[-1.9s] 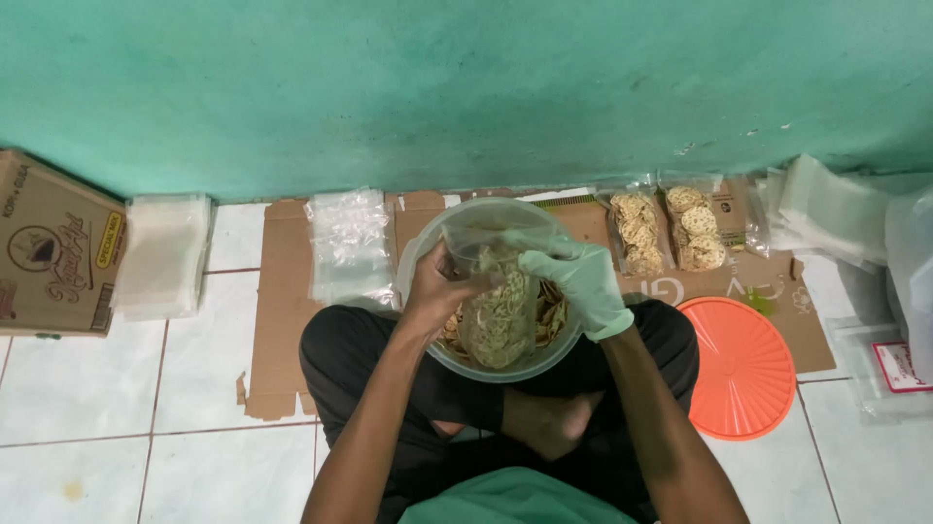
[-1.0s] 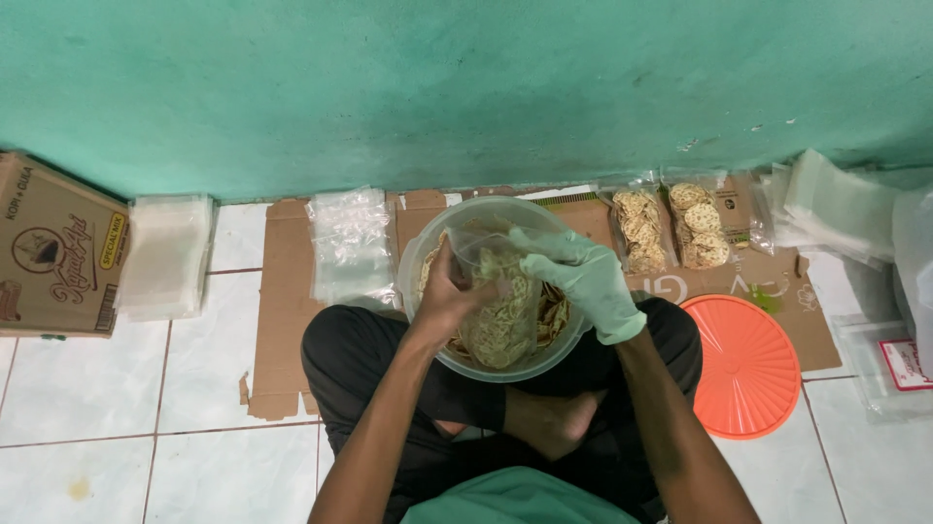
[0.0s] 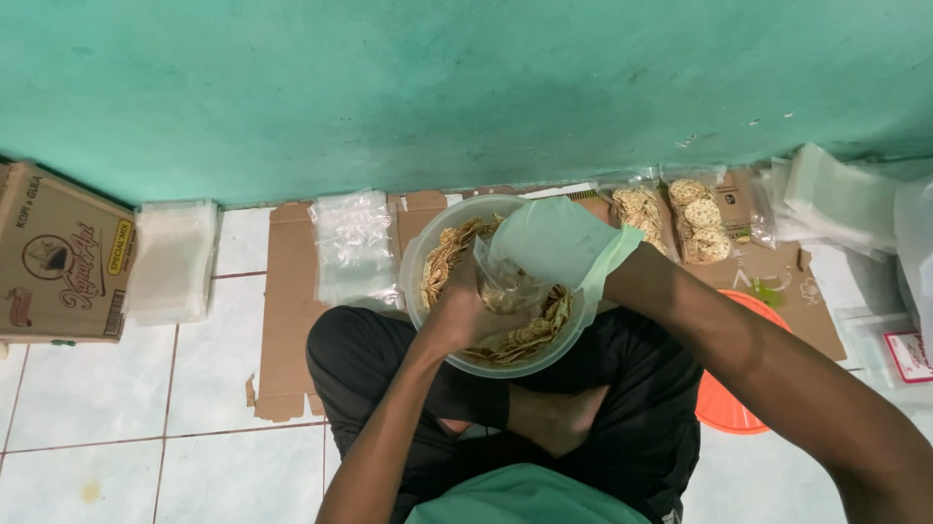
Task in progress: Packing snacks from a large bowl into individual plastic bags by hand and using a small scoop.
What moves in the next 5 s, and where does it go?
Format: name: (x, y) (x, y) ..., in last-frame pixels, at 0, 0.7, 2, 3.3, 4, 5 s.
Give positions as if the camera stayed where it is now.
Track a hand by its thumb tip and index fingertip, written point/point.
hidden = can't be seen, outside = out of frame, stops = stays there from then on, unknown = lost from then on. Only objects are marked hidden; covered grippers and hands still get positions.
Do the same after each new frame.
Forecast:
clear plastic bag of chips: (506, 287) (501, 291) (467, 286) (488, 298) stops
left hand: (539, 315)/(492, 233) (530, 318)/(488, 236) (488, 279)/(456, 228) (498, 321)/(485, 263) (510, 311)/(482, 245) (524, 324)/(490, 248)
right hand: (504, 231)/(481, 216) (509, 260)/(477, 257) (542, 251)/(546, 251) (523, 249)/(499, 219) (545, 238)/(550, 223) (483, 262)/(498, 273)

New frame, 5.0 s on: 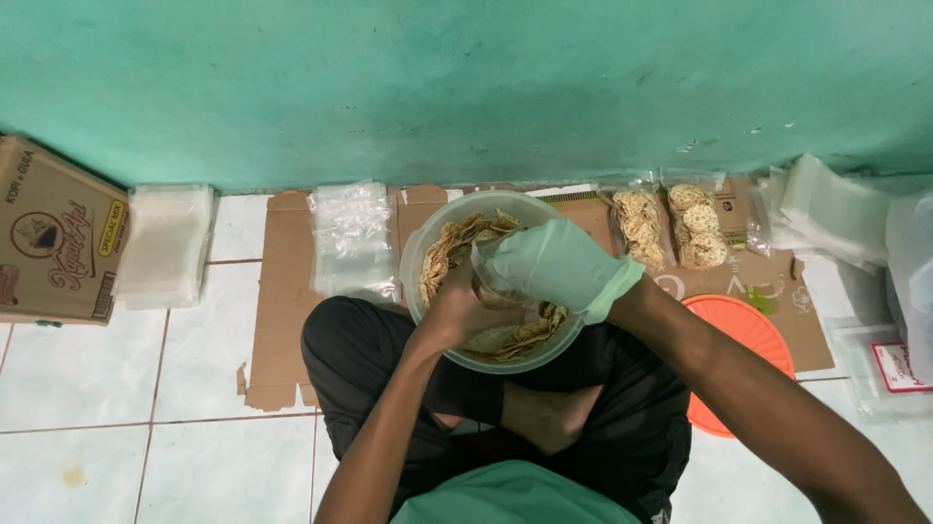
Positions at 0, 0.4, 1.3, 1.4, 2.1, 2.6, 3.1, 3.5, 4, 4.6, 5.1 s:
clear plastic bag of chips: (499, 291) (496, 292) (487, 294) (491, 300) (494, 326) (504, 333) (518, 339) (497, 336) (498, 337) (500, 335) (512, 343)
left hand: (530, 320)/(498, 244) (530, 318)/(492, 236) (496, 244)/(485, 224) (498, 247)/(488, 227) (490, 266)/(484, 255) (483, 249)/(482, 230) (502, 266)/(482, 267) (507, 263)/(492, 269) (507, 265)/(502, 277) (505, 264)/(496, 265) (503, 257)/(505, 267)
right hand: (491, 258)/(506, 269) (489, 254)/(478, 246) (503, 239)/(514, 219) (500, 241)/(507, 226) (518, 253)/(519, 259) (515, 255)/(528, 268) (531, 257)/(541, 265) (525, 256)/(531, 271) (526, 249)/(534, 270) (509, 254)/(514, 261) (524, 266)/(531, 276)

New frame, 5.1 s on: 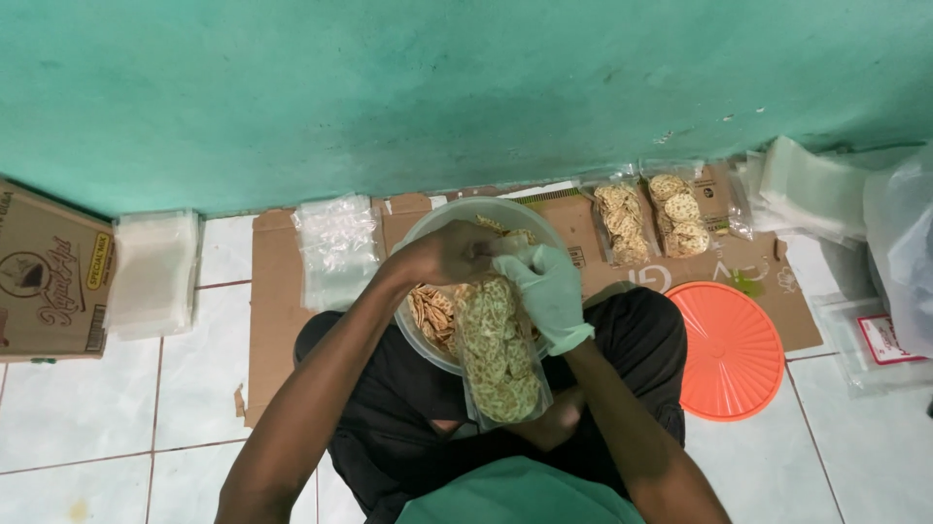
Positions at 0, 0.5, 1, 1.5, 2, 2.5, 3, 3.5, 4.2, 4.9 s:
clear plastic bag of chips: (499, 341) (501, 344) (493, 343) (479, 344) (471, 346) (490, 348) stops
left hand: (484, 257)/(487, 266) (488, 262)/(482, 277) (479, 264)/(488, 263) (462, 273)/(455, 279) (467, 270)/(473, 263) (474, 281)/(492, 250) (460, 280)/(469, 255) (445, 285)/(459, 249) (501, 272)/(527, 227) (453, 283)/(466, 243)

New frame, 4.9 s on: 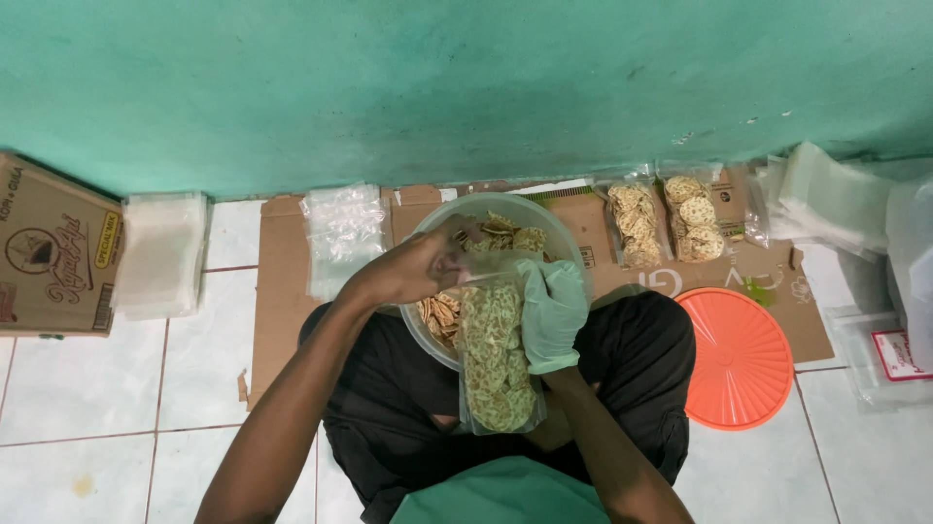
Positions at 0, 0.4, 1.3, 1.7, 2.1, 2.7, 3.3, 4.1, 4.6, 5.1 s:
clear plastic bag of chips: (496, 346) (498, 339) (524, 279) (525, 216) (528, 184) (508, 203) (438, 247) (451, 268) (662, 247) (662, 247)
left hand: (458, 278)/(473, 238) (434, 284)/(446, 232) (522, 278)/(468, 242) (504, 226)/(470, 198) (522, 193)/(487, 168) (533, 222)/(492, 198) (401, 246)/(417, 266) (442, 321)/(439, 282) (468, 357)/(469, 318) (428, 272)/(425, 250)
right hand: (525, 260)/(528, 268) (530, 254)/(532, 254) (527, 286)/(540, 248) (497, 269)/(533, 207) (507, 280)/(556, 176) (517, 275)/(533, 191) (458, 301)/(454, 232) (467, 299)/(489, 242) (506, 323)/(524, 275) (495, 285)/(497, 260)

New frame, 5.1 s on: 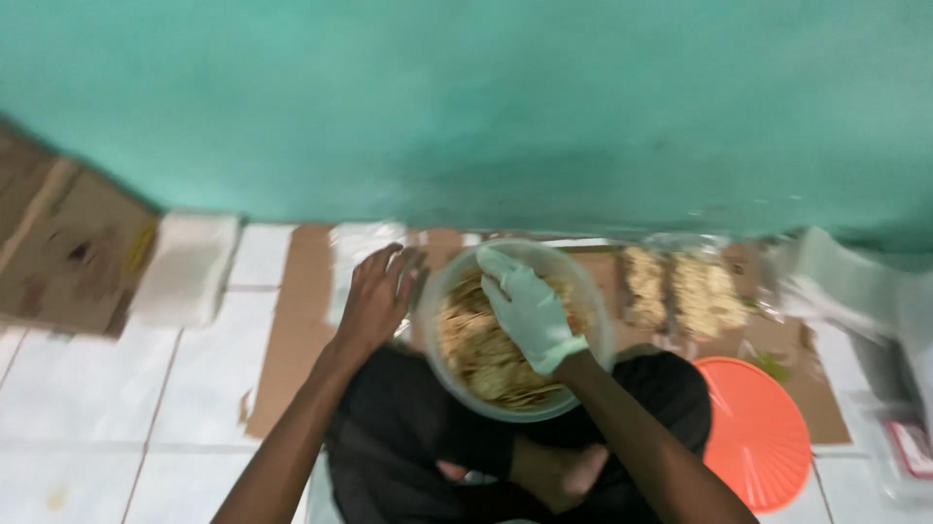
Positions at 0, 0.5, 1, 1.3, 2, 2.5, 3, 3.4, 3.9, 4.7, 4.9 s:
empty clear plastic pouch: (357, 262) (357, 262) (469, 238) (455, 246) (392, 269) (401, 311) (412, 300) (411, 304) (412, 303) (418, 301) (420, 299)
left hand: (413, 274)/(411, 254) (422, 265)/(421, 249) (459, 265)/(444, 245) (440, 265)/(447, 261) (419, 237)/(407, 223) (490, 301)/(463, 309) (470, 301)/(472, 303) (475, 312)/(467, 315) (477, 303)/(476, 314) (469, 306)/(461, 316) (474, 305)/(469, 318)
right hand: (478, 284)/(479, 260) (481, 250)/(484, 238) (484, 285)/(497, 256) (491, 273)/(496, 241) (439, 245)/(441, 238) (497, 301)/(488, 295) (466, 313)/(476, 282) (491, 314)/(491, 301) (488, 309)/(486, 293) (480, 305)/(496, 287) (481, 303)/(483, 284)

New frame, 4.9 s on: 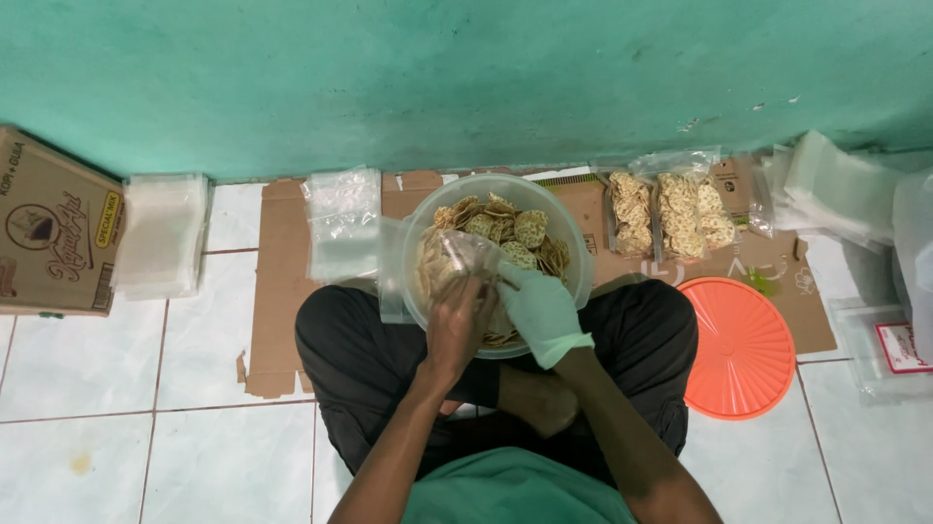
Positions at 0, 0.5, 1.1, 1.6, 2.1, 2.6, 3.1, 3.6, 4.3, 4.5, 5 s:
empty clear plastic pouch: (440, 271) (445, 265) (438, 275) (440, 278) (442, 277) (437, 275) (519, 275) (539, 293) (534, 307) stops
left hand: (492, 283)/(487, 296) (503, 289)/(497, 304) (516, 285)/(523, 255) (524, 322)/(517, 240) (506, 338)/(514, 267) (500, 328)/(531, 276) (482, 288)/(461, 212) (459, 224)/(466, 231) (460, 228)/(467, 234) (464, 234)/(474, 237) (467, 244)/(472, 214)
right hand: (497, 282)/(501, 263) (483, 285)/(484, 259) (476, 293)/(498, 247) (490, 275)/(498, 230) (539, 266)/(542, 231) (465, 267)/(478, 215) (445, 271)/(460, 211) (465, 275)/(482, 236) (451, 287)/(469, 254) (457, 285)/(472, 258) (514, 283)/(517, 271)

